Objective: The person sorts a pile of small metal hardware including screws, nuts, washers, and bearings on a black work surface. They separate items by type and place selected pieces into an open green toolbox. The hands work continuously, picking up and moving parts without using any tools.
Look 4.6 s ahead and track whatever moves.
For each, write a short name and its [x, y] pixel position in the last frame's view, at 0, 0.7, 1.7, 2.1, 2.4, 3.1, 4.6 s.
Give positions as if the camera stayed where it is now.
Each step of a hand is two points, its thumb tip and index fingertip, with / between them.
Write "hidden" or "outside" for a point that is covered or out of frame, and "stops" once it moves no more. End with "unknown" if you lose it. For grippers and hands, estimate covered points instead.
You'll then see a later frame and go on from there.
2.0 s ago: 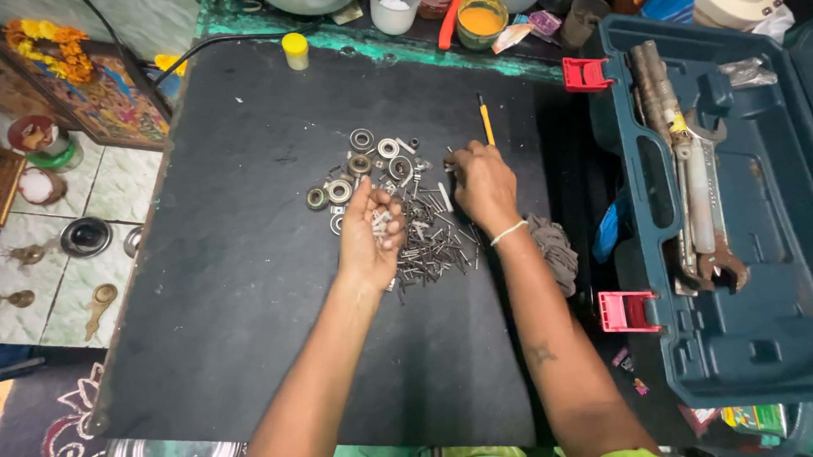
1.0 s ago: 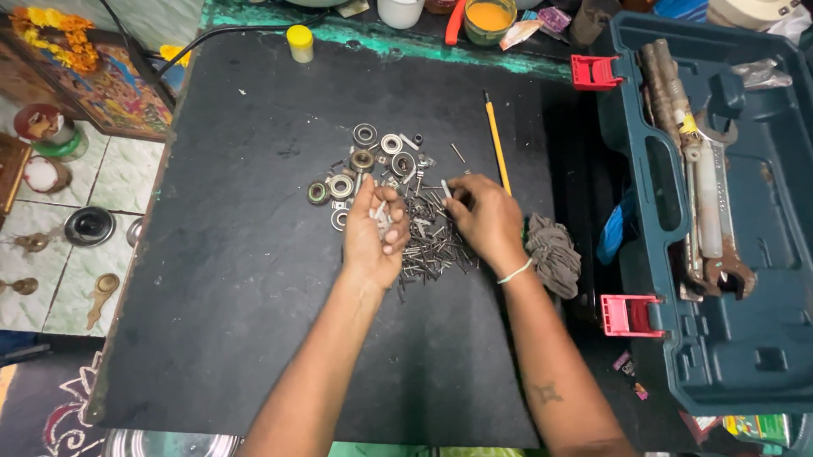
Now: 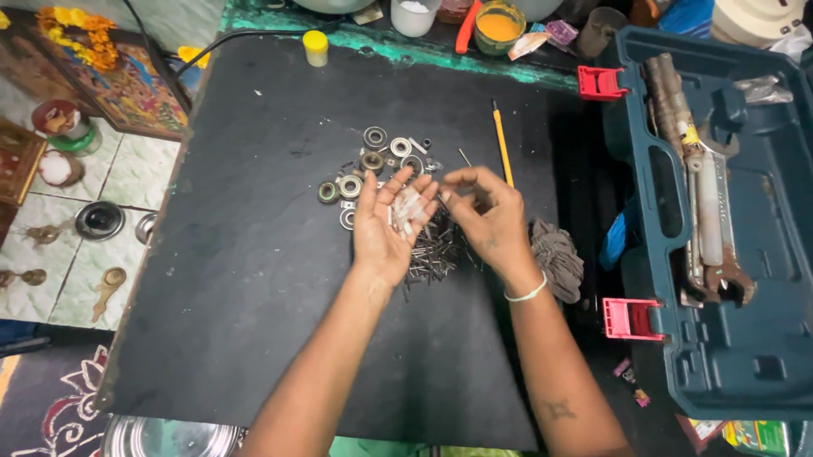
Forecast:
bunch of white plastic wall plugs: [405, 209] [364, 213] [366, 210] [361, 205] [356, 208] [343, 203] [363, 208]
pile of nails and screws: [434, 251] [434, 251] [437, 251] [438, 248] [438, 248] [455, 237] [443, 245]
left hand: [366, 177]/[409, 174] [346, 175]/[365, 193] [353, 168]/[378, 191] [338, 167]/[363, 184] [343, 169]/[362, 191] [329, 163]/[345, 192] [356, 169]/[368, 195]
right hand: [448, 196]/[450, 184] [441, 186]/[436, 174] [399, 244]/[400, 203] [491, 193]/[489, 192] [473, 209]/[469, 200] [405, 261]/[391, 241] [470, 213]/[468, 204]

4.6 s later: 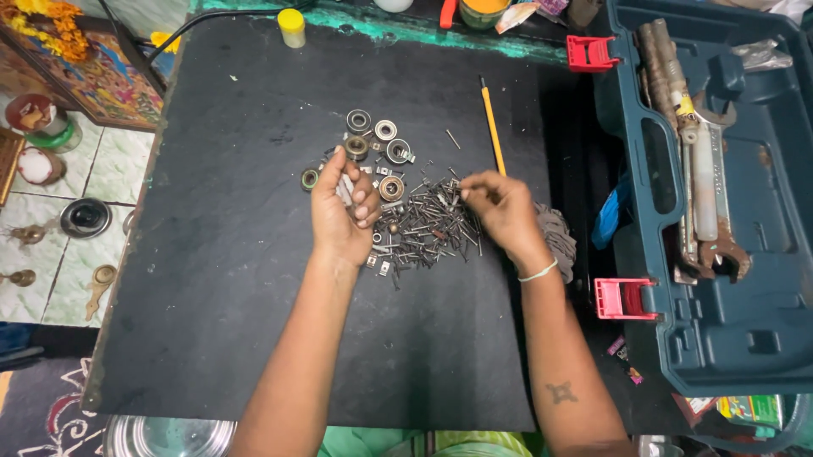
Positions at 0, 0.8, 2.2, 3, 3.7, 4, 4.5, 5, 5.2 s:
bunch of white plastic wall plugs: [344, 189] [344, 190] [411, 217] [311, 188] [310, 190] [311, 188] [314, 187] [307, 184] [305, 184]
pile of nails and screws: [429, 226] [429, 226] [449, 217] [417, 234] stops
left hand: [334, 149]/[350, 175] [334, 150]/[349, 177] [400, 174]/[427, 184] [289, 142]/[308, 168] [290, 143]/[308, 171] [291, 143]/[310, 169] [293, 143]/[311, 168] [288, 143]/[306, 167] [284, 143]/[302, 166]
right hand: [457, 190]/[456, 182] [494, 174]/[483, 175] [495, 179]/[458, 169] [450, 217]/[451, 210] [427, 203]/[427, 196] [469, 170]/[467, 171] [444, 175]/[442, 171] [392, 206]/[401, 195] [401, 217]/[407, 197]

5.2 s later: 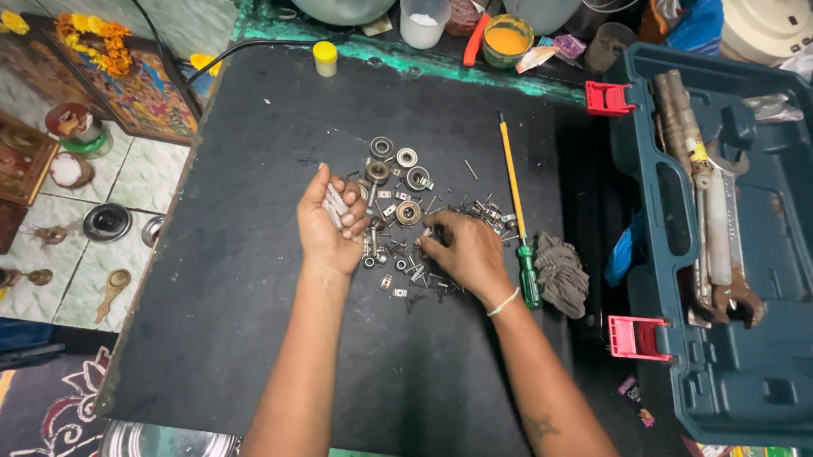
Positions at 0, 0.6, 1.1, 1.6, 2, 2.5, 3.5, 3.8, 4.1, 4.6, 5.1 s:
bunch of white plastic wall plugs: [335, 206] [313, 201] [274, 205] [384, 218] [316, 209] [283, 204] [347, 206] [309, 206] [300, 203] [311, 204] [346, 210]
steel bearing with black seal: [381, 147] [381, 147] [381, 147] [381, 147] [381, 147] [381, 147] [375, 146] [373, 145] [418, 186] [414, 183] [407, 178]
left hand: [319, 166]/[334, 188] [294, 163]/[310, 183] [240, 174]/[257, 179] [355, 180]/[384, 181] [292, 174]/[311, 179] [255, 171]/[272, 178] [320, 177]/[343, 171] [285, 173]/[301, 182] [276, 172]/[293, 181] [290, 168]/[309, 178] [331, 165]/[355, 185]
right hand: [422, 242]/[429, 224] [478, 218]/[477, 209] [426, 271]/[427, 260] [473, 223]/[468, 212] [420, 248]/[413, 244] [363, 212]/[370, 209] [365, 162]/[357, 163] [360, 180]/[362, 157] [420, 195]/[424, 187] [382, 186]/[382, 181] [454, 191]/[461, 164]

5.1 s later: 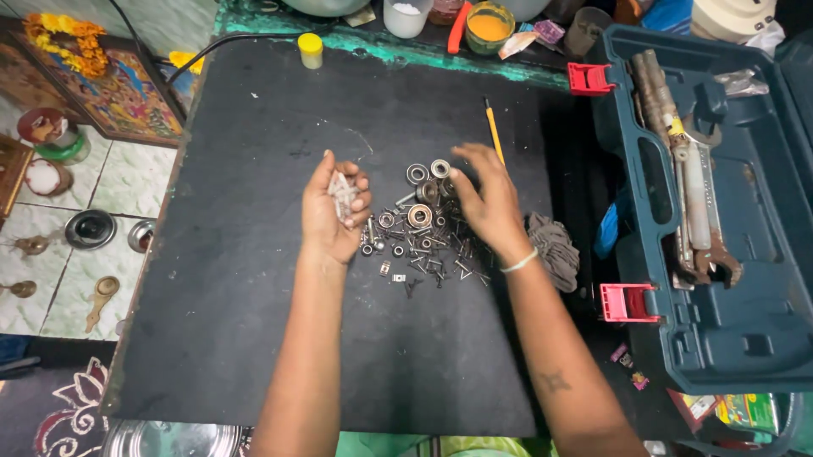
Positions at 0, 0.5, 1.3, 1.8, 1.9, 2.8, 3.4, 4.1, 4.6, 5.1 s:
bunch of white plastic wall plugs: [342, 196] [308, 195] [273, 183] [306, 177] [325, 177] [289, 173] [260, 179] [274, 188] stops
pile of nails and screws: [447, 246] [476, 228] [427, 254] [427, 254] [427, 254] [427, 254] [444, 223] [445, 227] [442, 233] [433, 247]
left hand: [325, 152]/[350, 171] [287, 155]/[306, 171] [244, 149]/[267, 159] [287, 136]/[310, 152] [310, 135]/[336, 155] [266, 131]/[295, 150] [229, 139]/[258, 154] [246, 149]/[271, 165] [249, 149]/[275, 165] [254, 151]/[277, 167]
right hand: [448, 172]/[453, 146] [381, 280]/[383, 231] [422, 204]/[422, 197] [428, 202]/[430, 197] [426, 190]/[426, 182] [406, 173]/[403, 158] [395, 276]/[377, 247] [427, 286]/[397, 275] [421, 243]/[411, 217] [437, 243]/[435, 206]

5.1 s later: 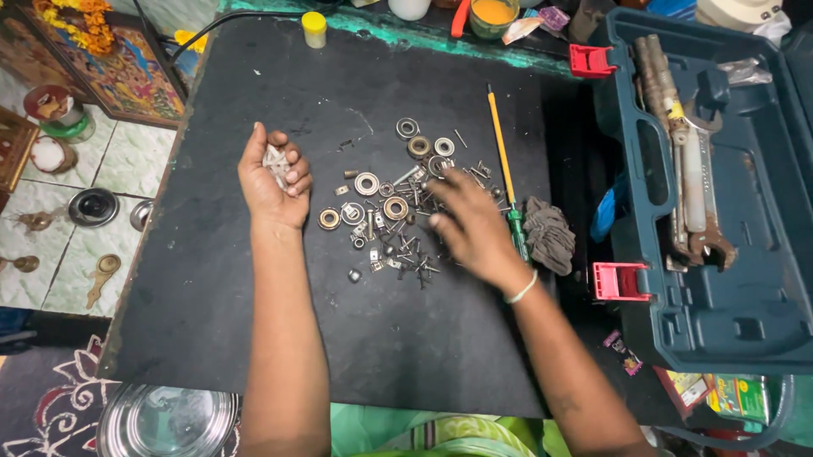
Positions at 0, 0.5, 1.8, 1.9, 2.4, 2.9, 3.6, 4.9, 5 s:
bunch of white plastic wall plugs: [276, 165] [281, 168] [278, 165] [279, 164] [278, 163] [277, 158] [280, 164] [561, 163] [653, 113]
pile of nails and screws: [429, 226] [446, 212] [429, 222] [421, 223] [426, 239] [446, 215] [435, 223] stops
left hand: [254, 125]/[277, 142] [259, 126]/[282, 144] [258, 124]/[280, 142] [258, 124]/[280, 142] [254, 123]/[278, 140] [254, 119]/[277, 136] [257, 127]/[280, 141] [702, 184]/[661, 68] [644, 163]/[612, 71]
right hand: [434, 222]/[433, 185] [403, 285]/[395, 246] [437, 198]/[464, 159] [421, 214]/[444, 167] [399, 163]/[410, 123] [363, 242]/[355, 209] [467, 190]/[465, 164] [600, 123]/[593, 125] [698, 87]/[695, 83]

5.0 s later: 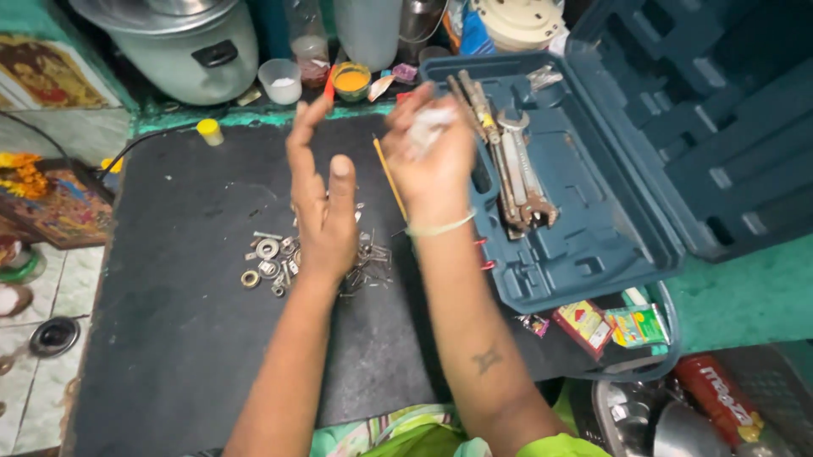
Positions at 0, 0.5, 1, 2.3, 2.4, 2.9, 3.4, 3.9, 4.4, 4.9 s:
bunch of white plastic wall plugs: [429, 127] [600, 54] [540, 73] stops
tarnished bronze bearing: [300, 202] [300, 202] [300, 202] [300, 202] [300, 202] [300, 202] [300, 202] [293, 195] [296, 177] hidden
pile of nails and screws: [362, 260] [322, 266] [324, 266] [331, 254] [329, 256] [334, 246] [326, 249] [320, 230] stops
left hand: [349, 164]/[326, 115] [399, 252]/[382, 223] [397, 254]/[380, 233] [393, 257]/[373, 223] [382, 258]/[364, 222] [357, 276]/[341, 238] [351, 266]/[334, 228] [307, 215]/[293, 195] [312, 184]/[295, 174] [467, 109]/[459, 79]
right hand: [443, 103]/[433, 102] [628, 45]/[611, 38] [586, 12]/[569, 16] [368, 113]/[371, 104] [348, 180]/[345, 171] [404, 242]/[395, 234] [386, 218]/[386, 212] [363, 231]/[361, 225] [380, 201]/[377, 199] [379, 205]/[376, 202]

